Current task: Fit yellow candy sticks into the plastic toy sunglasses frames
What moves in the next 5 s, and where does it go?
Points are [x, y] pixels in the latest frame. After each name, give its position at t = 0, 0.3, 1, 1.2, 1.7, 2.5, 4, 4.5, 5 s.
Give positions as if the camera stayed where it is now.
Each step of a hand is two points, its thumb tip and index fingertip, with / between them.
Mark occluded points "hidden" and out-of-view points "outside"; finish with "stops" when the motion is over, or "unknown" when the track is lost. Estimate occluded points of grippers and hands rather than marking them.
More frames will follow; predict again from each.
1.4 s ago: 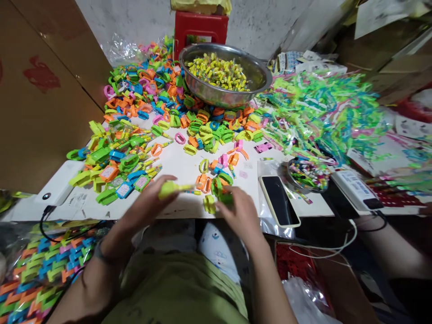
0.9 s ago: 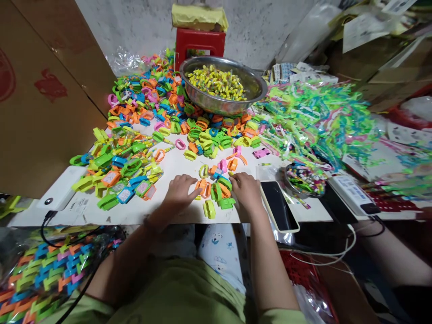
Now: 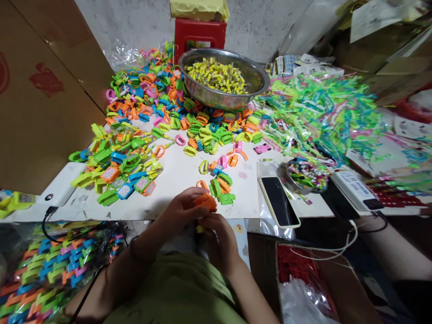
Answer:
orange plastic toy frame: [205, 202] [197, 205] [192, 206] [194, 207] [184, 211] [124, 176] hidden hidden hidden
yellow candy stick: [200, 229] [216, 210] [214, 213] [210, 211] [199, 218] hidden hidden hidden hidden
yellow candy stick: hidden hidden hidden hidden [192, 193] [202, 200] [198, 218] [201, 216] [205, 206]
left hand: [208, 207]/[207, 193] [207, 214]/[208, 197] [204, 213]/[204, 198] [205, 215]/[204, 199] [191, 212]/[189, 203] [199, 197]/[198, 197] unknown
right hand: [211, 228]/[200, 221] [225, 217]/[219, 207] [216, 218]/[215, 211] [215, 215]/[212, 210] [200, 217]/[202, 214] [201, 202]/[198, 193] [196, 223]/[195, 214] [199, 223]/[197, 213] [201, 209]/[197, 205]

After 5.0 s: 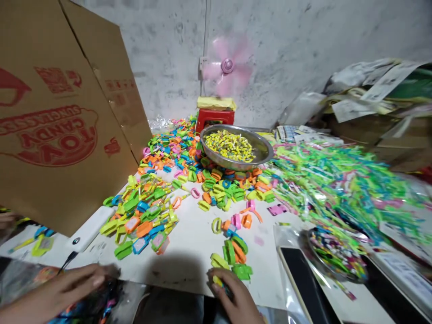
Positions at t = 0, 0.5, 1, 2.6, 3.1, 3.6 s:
yellow candy stick: [218, 282] [258, 237] [255, 213] hidden hidden hidden
handful of yellow candy sticks: hidden hidden hidden [228, 150] [266, 138] [264, 224]
right hand: [214, 284]/[209, 277] [253, 233]/[250, 235] [250, 212]/[248, 215] [238, 128]/[241, 132] [284, 130]/[281, 134] [278, 211]/[275, 210]

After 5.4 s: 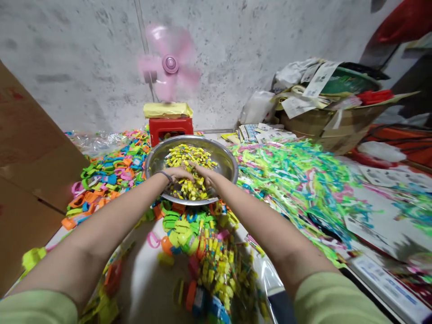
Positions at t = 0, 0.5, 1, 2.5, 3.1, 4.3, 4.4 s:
handful of yellow candy sticks: [190, 183] [238, 182] [232, 249] hidden hidden hidden hidden
left hand: [198, 181]/[196, 176] [241, 189]/[240, 163] [239, 268]/[236, 223] outside outside outside outside

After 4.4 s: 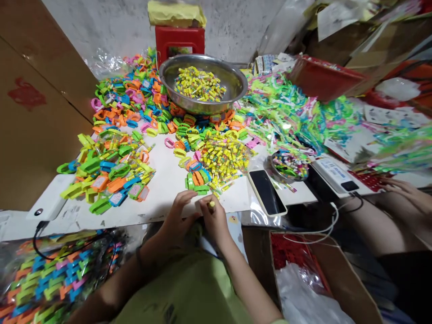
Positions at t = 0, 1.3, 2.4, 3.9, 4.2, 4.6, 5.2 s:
yellow plastic toy frame: hidden [200, 209] [187, 212] [187, 215] [190, 217] [189, 222] hidden
yellow candy stick: [211, 205] [237, 211] [202, 213] [209, 214] [202, 216] hidden hidden
left hand: [198, 215]/[197, 198] [194, 205]/[197, 209] [201, 223]/[198, 204] [199, 225]/[197, 208] [200, 227]/[199, 212] [203, 231]/[196, 234] [162, 170]/[155, 157]
right hand: [200, 202]/[201, 207] [218, 209]/[221, 211] [208, 215]/[198, 208] [214, 219]/[207, 213] [209, 221]/[203, 216] [202, 228]/[204, 235] [213, 204]/[212, 200]

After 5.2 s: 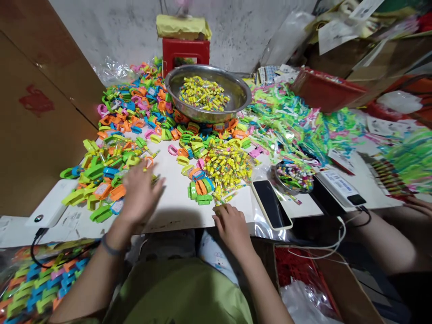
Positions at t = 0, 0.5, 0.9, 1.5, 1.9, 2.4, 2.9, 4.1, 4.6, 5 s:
green plastic toy frame: [192, 190] [190, 193] [201, 212] [202, 217] [201, 221] [198, 220] [201, 224] hidden hidden hidden
yellow candy stick: hidden [219, 221] [212, 225] [209, 229] [207, 236] [218, 230] [214, 228] hidden hidden hidden
left hand: [166, 178]/[159, 165] [194, 195]/[188, 186] [195, 211]/[193, 207] [198, 214]/[199, 221] [197, 214]/[199, 224] [191, 212]/[199, 212] [200, 235]/[202, 233] [189, 254]/[200, 259] [144, 181]/[140, 186] [194, 192]/[193, 188]
right hand: [216, 215]/[215, 211] [216, 221]/[216, 217] [202, 223]/[201, 225] [204, 227]/[197, 224] [204, 236]/[195, 229] [218, 232]/[215, 222] [214, 230]/[212, 228] [201, 254]/[198, 260] [226, 205]/[225, 199] [228, 205]/[228, 205]

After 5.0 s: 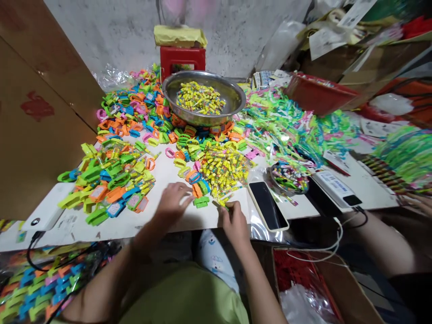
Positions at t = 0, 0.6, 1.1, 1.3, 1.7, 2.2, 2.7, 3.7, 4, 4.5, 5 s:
green plastic toy frame: [201, 202] [196, 213] [197, 220] [193, 225] [118, 171] hidden hidden hidden hidden hidden hidden
yellow candy stick: [222, 204] [216, 217] [210, 220] [205, 227] hidden hidden hidden hidden hidden hidden hidden
orange plastic toy frame: [196, 191] [196, 191] [196, 191] [196, 191] [196, 191] [196, 191] [190, 206] [190, 215] [190, 215] [185, 215] hidden
yellow candy stick: hidden hidden hidden hidden hidden [219, 209] [206, 216] [207, 217] [203, 217] [200, 222] hidden
green plastic toy frame: hidden [201, 188] [201, 188] [201, 188] [201, 188] [201, 188] [197, 203] [200, 196] stops
left hand: [189, 194]/[188, 190] [203, 222]/[200, 205] [205, 229]/[203, 211] [202, 233]/[201, 220] [135, 175]/[121, 159] [199, 195]/[198, 190] [197, 212]/[191, 204] [198, 222]/[194, 209] [198, 221]/[195, 210] [191, 215]/[186, 207] [194, 194]/[197, 184]
right hand: [223, 206]/[223, 206] [217, 218]/[212, 215] [212, 227]/[211, 224] [207, 233]/[207, 234] [229, 204]/[226, 198] [221, 210]/[219, 208] [206, 216]/[203, 215] [211, 220]/[206, 215] [208, 222]/[203, 217] [203, 222]/[205, 219] [224, 199]/[224, 195]

